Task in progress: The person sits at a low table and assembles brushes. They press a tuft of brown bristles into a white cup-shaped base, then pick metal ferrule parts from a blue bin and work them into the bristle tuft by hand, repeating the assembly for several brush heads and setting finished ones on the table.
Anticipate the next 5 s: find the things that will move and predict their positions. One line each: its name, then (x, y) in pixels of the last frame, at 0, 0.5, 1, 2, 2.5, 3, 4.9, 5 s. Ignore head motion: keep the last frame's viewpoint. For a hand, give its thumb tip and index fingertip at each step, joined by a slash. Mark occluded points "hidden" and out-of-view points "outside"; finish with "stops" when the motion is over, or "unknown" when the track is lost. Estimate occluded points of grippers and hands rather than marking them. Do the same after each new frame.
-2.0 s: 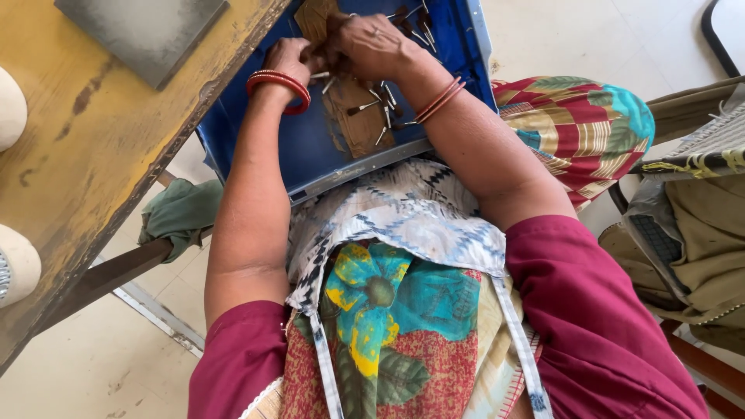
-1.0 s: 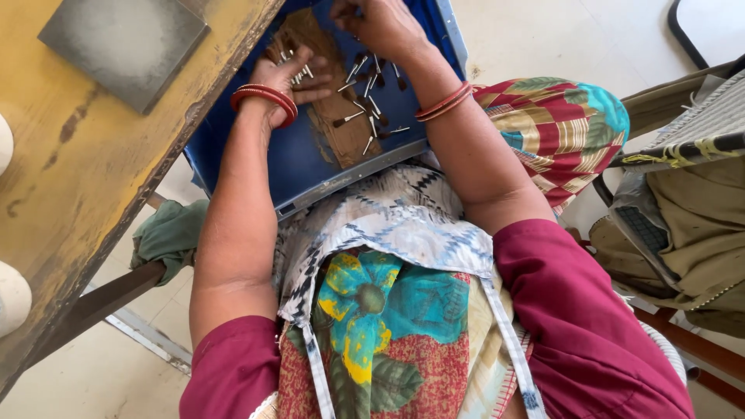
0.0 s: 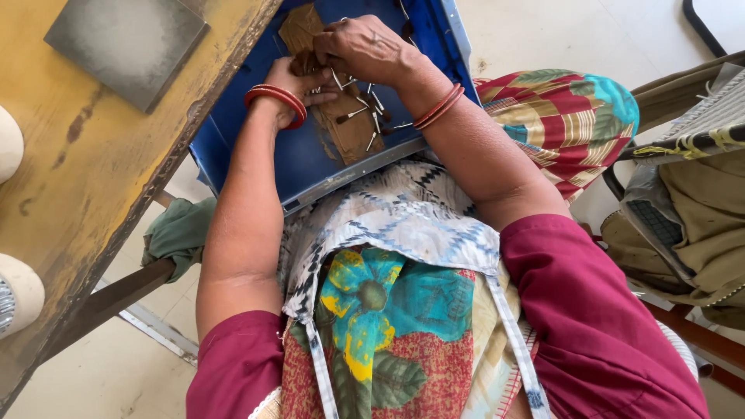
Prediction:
bunch of brown brush heads with metal ferrules: (307, 70) (302, 63) (286, 55) (311, 75) (302, 67) (311, 74) (291, 65) (293, 67)
left hand: (328, 70)/(327, 59) (320, 58)/(322, 48) (299, 44)/(297, 43) (327, 70)/(320, 58) (317, 67)/(301, 51) (329, 74)/(324, 60) (310, 58)/(304, 57) (310, 58)/(302, 56)
right hand: (328, 59)/(328, 51) (318, 33)/(317, 19) (341, 67)/(337, 56) (332, 61)/(329, 53) (346, 56)/(345, 51) (333, 57)/(326, 51) (361, 19)/(358, 12) (354, 23)/(354, 16)

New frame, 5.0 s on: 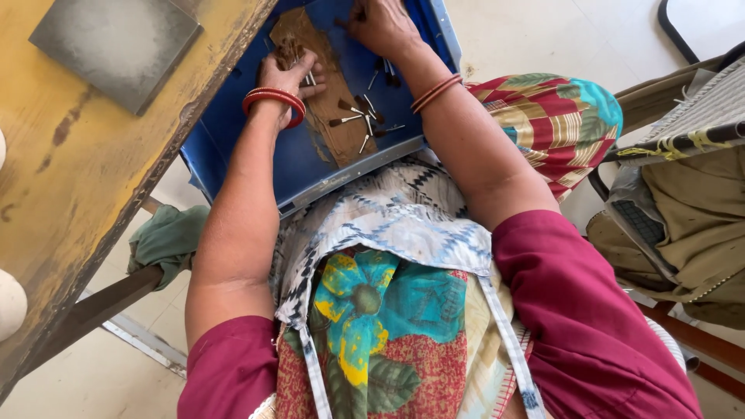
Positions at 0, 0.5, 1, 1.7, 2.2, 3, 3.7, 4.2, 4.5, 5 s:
bunch of brown brush heads with metal ferrules: (294, 61) (298, 62) (295, 56) (300, 57) (297, 53) (311, 53) (322, 71) (299, 65) (316, 78) (308, 63)
left hand: (313, 52)/(304, 50) (315, 55)/(307, 50) (316, 55)/(305, 49) (324, 57)/(320, 38) (319, 48)/(316, 48) (331, 57)/(332, 55) (343, 68)/(342, 60) (316, 55)/(320, 58) (320, 50)/(336, 63) (329, 68)/(330, 63)
right hand: (358, 19)/(359, 12) (341, 31)/(343, 18) (339, 34)/(347, 30) (313, 86)/(276, 33) (381, 24)/(380, 9) (401, 44)/(404, 39) (348, 40)/(369, 43) (366, 65)/(368, 55) (336, 67)/(335, 57) (377, 64)/(375, 61)

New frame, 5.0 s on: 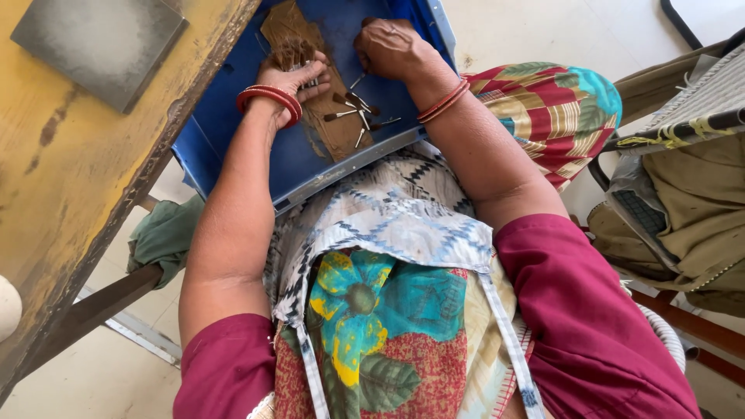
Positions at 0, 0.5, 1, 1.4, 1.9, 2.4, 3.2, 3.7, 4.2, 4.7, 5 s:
bunch of brown brush heads with metal ferrules: (298, 61) (286, 55) (301, 64) (300, 70) (278, 63) (303, 74) (307, 70) (262, 53) (265, 50) (298, 56) (299, 58)
small brush head with metal ferrule: (339, 114) (339, 114) (334, 68) hidden hidden hidden hidden hidden hidden hidden hidden
left hand: (319, 65)/(321, 59) (304, 51)/(302, 47) (317, 61)/(319, 50) (322, 69)/(321, 57) (291, 54)/(298, 55) (319, 73)/(325, 63) (325, 59)/(333, 54) (270, 34)/(274, 30) (273, 35)/(278, 31) (318, 51)/(322, 38) (330, 72)/(317, 37)
right hand: (369, 59)/(366, 56) (346, 95)/(352, 83) (325, 47)/(331, 39) (313, 56)/(314, 59) (355, 119)/(363, 108) (342, 85)/(341, 71) (323, 38)/(333, 45) (318, 46)/(316, 34) (325, 103)/(325, 87) (310, 28)/(315, 30) (314, 96)/(276, 39)

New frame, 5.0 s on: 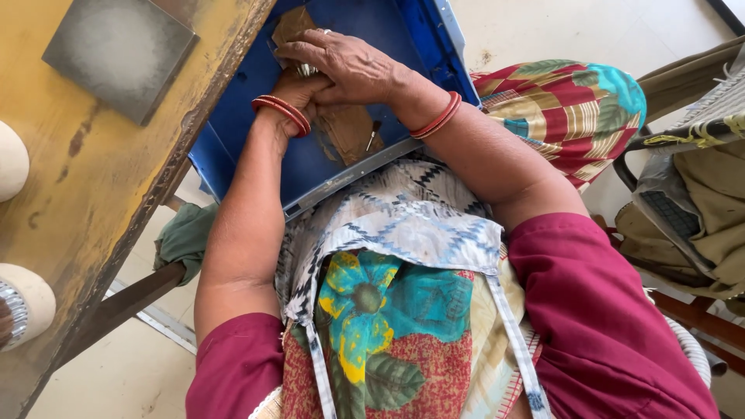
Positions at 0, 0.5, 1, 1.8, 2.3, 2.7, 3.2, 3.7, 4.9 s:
bunch of brown brush heads with metal ferrules: (303, 65) (288, 41) (330, 41) outside outside outside outside outside hidden
left hand: (334, 77)/(321, 43) (310, 47)/(304, 35) (354, 75)/outside outside outside outside outside outside outside
right hand: (319, 102)/(279, 47) (360, 84)/(333, 35) (330, 81)/(318, 25) outside outside unknown

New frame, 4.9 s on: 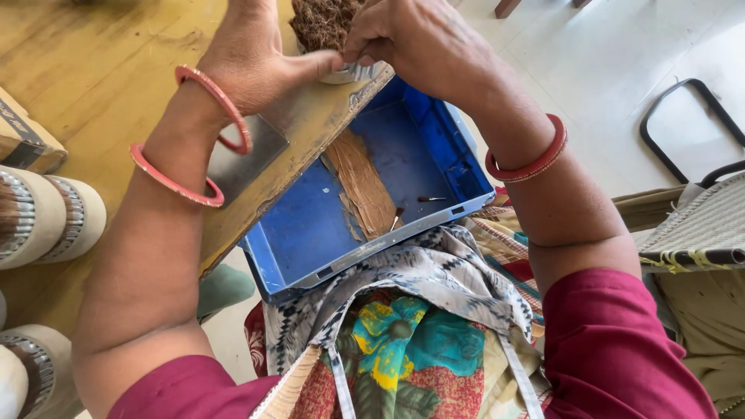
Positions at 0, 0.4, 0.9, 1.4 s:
left hand: (338, 84)/outside (361, 70)/outside (348, 72)/outside (339, 81)/outside

